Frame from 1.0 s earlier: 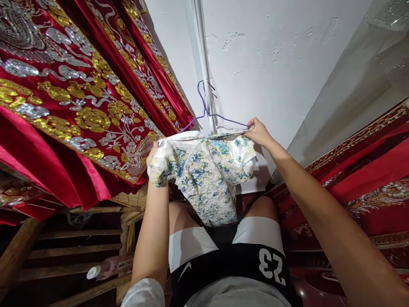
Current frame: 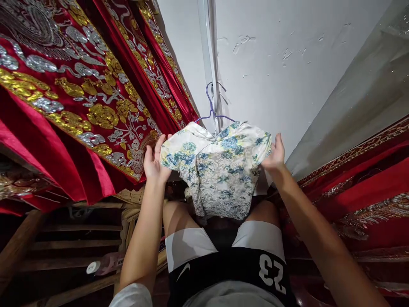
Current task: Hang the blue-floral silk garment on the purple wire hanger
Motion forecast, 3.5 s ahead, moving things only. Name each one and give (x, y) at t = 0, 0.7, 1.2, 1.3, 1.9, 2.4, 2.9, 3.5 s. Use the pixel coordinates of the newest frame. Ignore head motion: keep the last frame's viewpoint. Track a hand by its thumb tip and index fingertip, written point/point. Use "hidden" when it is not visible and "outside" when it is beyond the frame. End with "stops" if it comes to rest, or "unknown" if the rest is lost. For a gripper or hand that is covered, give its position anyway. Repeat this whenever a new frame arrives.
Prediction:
blue-floral silk garment: (217, 166) (174, 227) (215, 170) (215, 164) (216, 174) (214, 171) (220, 166) (224, 163)
purple wire hanger: (214, 125) (171, 190) (231, 121) (227, 113) (218, 129) stops
left hand: (151, 141)/(166, 136) (180, 147)/(192, 159) (170, 162)/(188, 160) (173, 169)/(187, 166) (215, 202)/(210, 191) (221, 205)/(216, 196) (226, 205)/(227, 202) (229, 203)/(230, 208)

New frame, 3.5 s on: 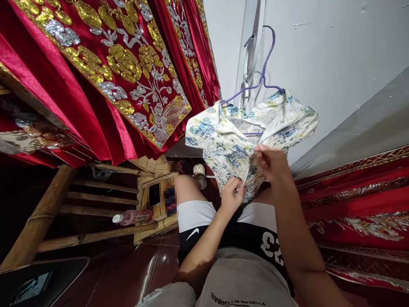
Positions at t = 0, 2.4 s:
blue-floral silk garment: (246, 143) (250, 186)
left hand: (243, 185)/(243, 190) (262, 181)/(263, 163)
right hand: (255, 143)/(255, 150) (253, 152)/(246, 169)

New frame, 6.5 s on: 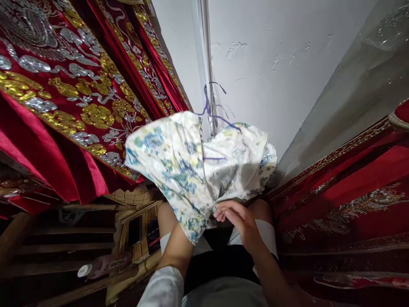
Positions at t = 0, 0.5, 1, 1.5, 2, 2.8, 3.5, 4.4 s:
blue-floral silk garment: (199, 171) (209, 172) (211, 164) (218, 165) (215, 169) (224, 175) (218, 216) (215, 184)
right hand: (224, 210)/(215, 208) (218, 199)/(224, 209) (219, 204)/(221, 208) (217, 141)/(219, 145) (214, 147)/(217, 152) (225, 206)/(229, 210) (219, 209)/(218, 205) (246, 154)/(250, 157)

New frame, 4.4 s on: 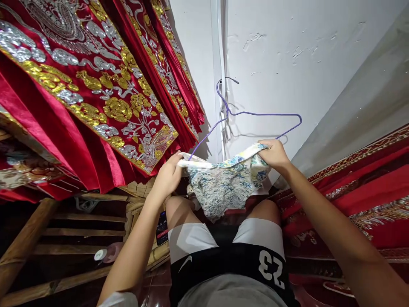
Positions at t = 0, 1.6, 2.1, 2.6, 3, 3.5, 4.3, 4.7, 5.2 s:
blue-floral silk garment: (225, 181) (241, 156) (181, 212) (215, 171) (211, 167) (215, 167) (228, 163) stops
purple wire hanger: (238, 126) (223, 115) (170, 177) (235, 137) (222, 123) (228, 127) stops
left hand: (181, 163)/(189, 160) (194, 132)/(194, 126) (190, 137)/(197, 136) (183, 179)/(202, 172) (221, 198)/(215, 189) (228, 208)/(223, 200) (233, 204)/(233, 200) (232, 205)/(234, 204) (233, 136)/(233, 136)
right hand: (259, 152)/(262, 155) (303, 110)/(285, 113) (223, 191)/(212, 163) (262, 160)/(268, 154) (259, 147)/(265, 133) (229, 200)/(232, 203) (231, 197)/(233, 209) (244, 132)/(244, 139) (233, 136)/(233, 148)

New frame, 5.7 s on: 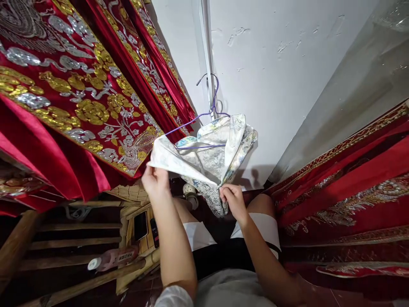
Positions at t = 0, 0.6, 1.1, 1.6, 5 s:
blue-floral silk garment: (211, 160) (229, 176) (226, 205) (220, 185) (198, 157)
left hand: (151, 162)/(152, 153) (190, 179)/(192, 181) (223, 195)/(229, 181) (199, 197)/(190, 205) unknown
right hand: (223, 190)/(226, 199) (232, 201)/(239, 210) unknown

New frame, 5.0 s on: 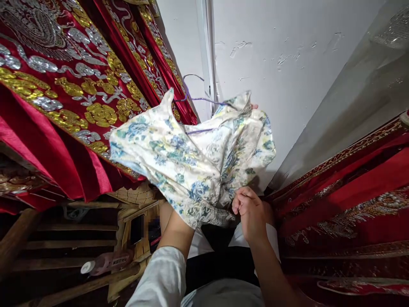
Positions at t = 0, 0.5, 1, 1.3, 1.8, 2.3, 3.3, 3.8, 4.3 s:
blue-floral silk garment: (198, 162) (206, 175) (201, 171) (206, 169) (217, 164) (221, 167) (211, 162) (228, 187) (229, 211)
right hand: (239, 195)/(238, 197) (229, 193)/(233, 195) (216, 198)/(217, 206) (223, 195)/(223, 203) (216, 201)/(215, 208) (218, 133)/(215, 140) (222, 169)/(224, 176) (234, 189)/(237, 199) (224, 192)/(229, 202)

